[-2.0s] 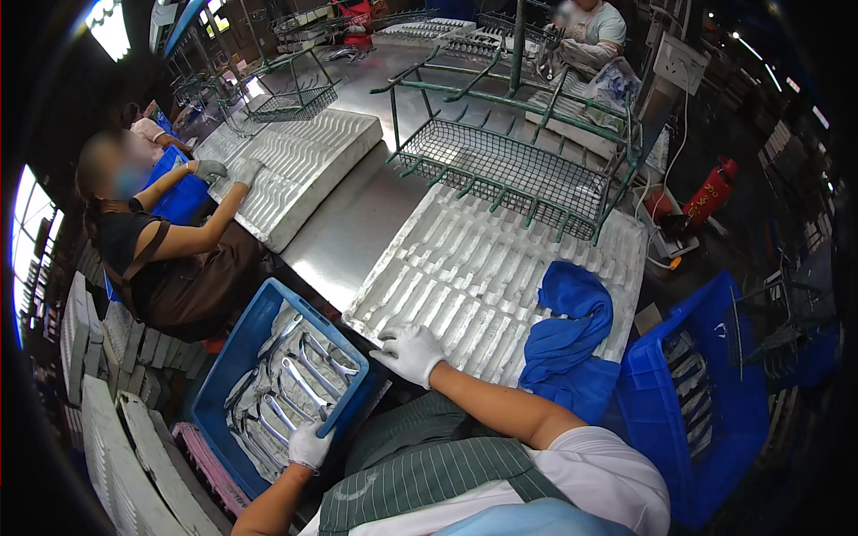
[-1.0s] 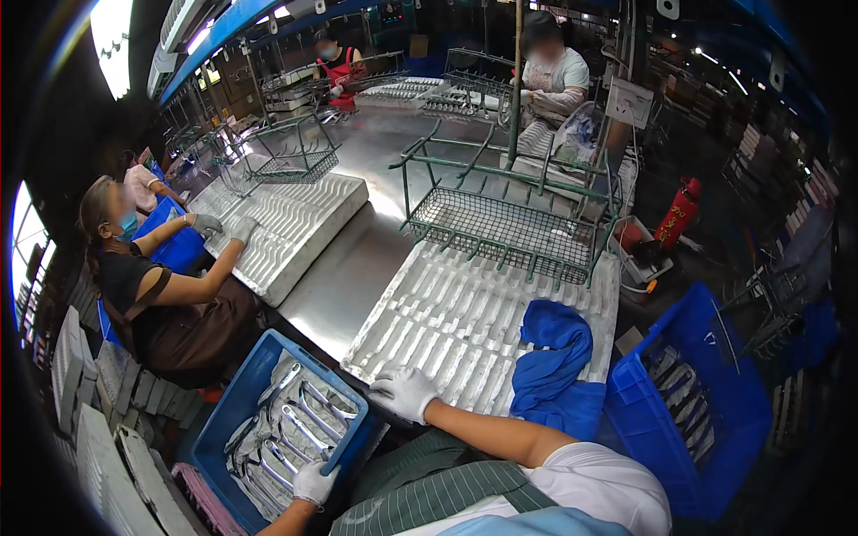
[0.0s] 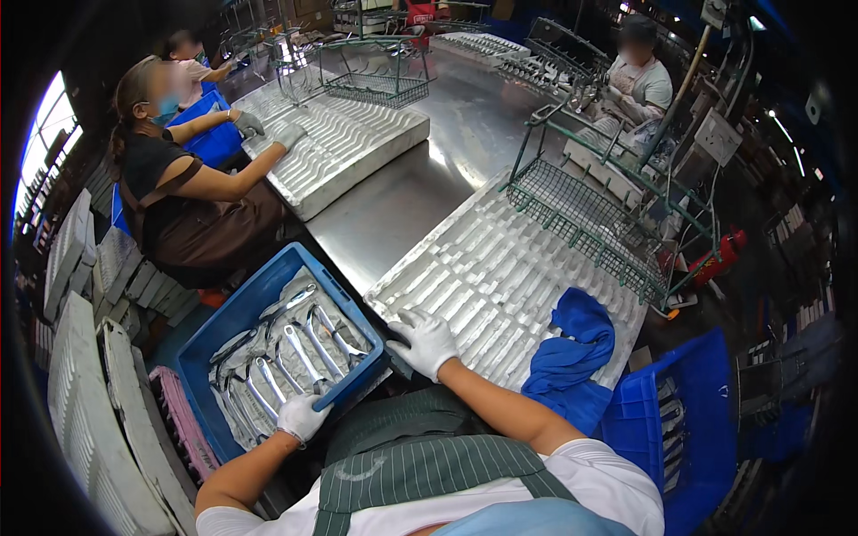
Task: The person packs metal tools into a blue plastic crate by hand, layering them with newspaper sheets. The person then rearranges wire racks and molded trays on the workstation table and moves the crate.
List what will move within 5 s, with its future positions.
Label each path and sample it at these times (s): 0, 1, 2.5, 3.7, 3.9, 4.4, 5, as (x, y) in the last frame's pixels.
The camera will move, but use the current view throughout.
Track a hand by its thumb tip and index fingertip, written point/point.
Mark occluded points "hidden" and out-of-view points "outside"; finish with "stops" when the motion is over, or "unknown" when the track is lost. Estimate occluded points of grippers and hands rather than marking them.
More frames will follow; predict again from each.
right hand: (392, 344)/(395, 325) (565, 313)/(581, 298) (562, 324)/(564, 324) (561, 324)/(563, 324) stops

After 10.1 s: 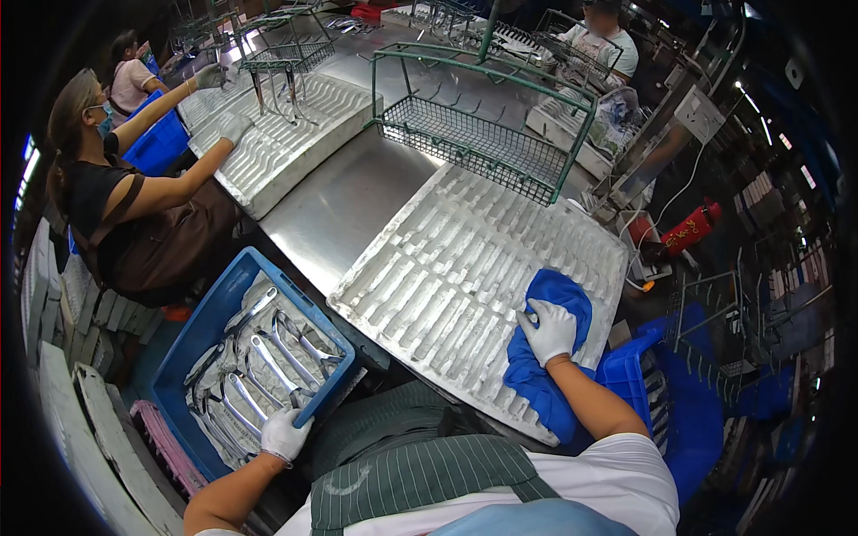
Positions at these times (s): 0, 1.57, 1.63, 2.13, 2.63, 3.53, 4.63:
left hand: (311, 422)/(302, 417) (310, 421)/(301, 416) (310, 421)/(301, 417) (309, 421)/(302, 418) (310, 421)/(301, 417) (310, 421)/(302, 416) (327, 443)/(316, 427)

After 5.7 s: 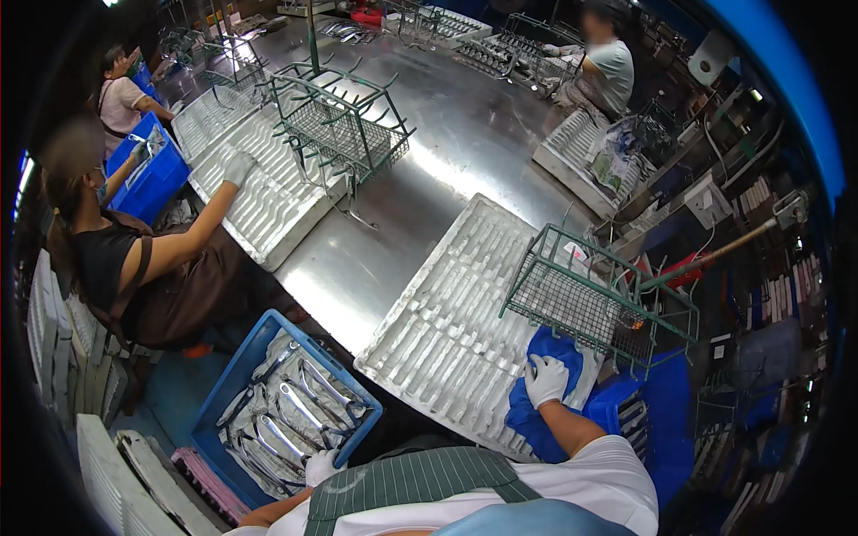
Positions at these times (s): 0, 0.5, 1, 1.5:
left hand: (345, 466)/(338, 454) (347, 465)/(339, 454) (344, 497)/(324, 491) outside
right hand: (529, 366)/(534, 358) (531, 367)/(536, 358) (530, 356)/(537, 349) (447, 382)/(443, 365)

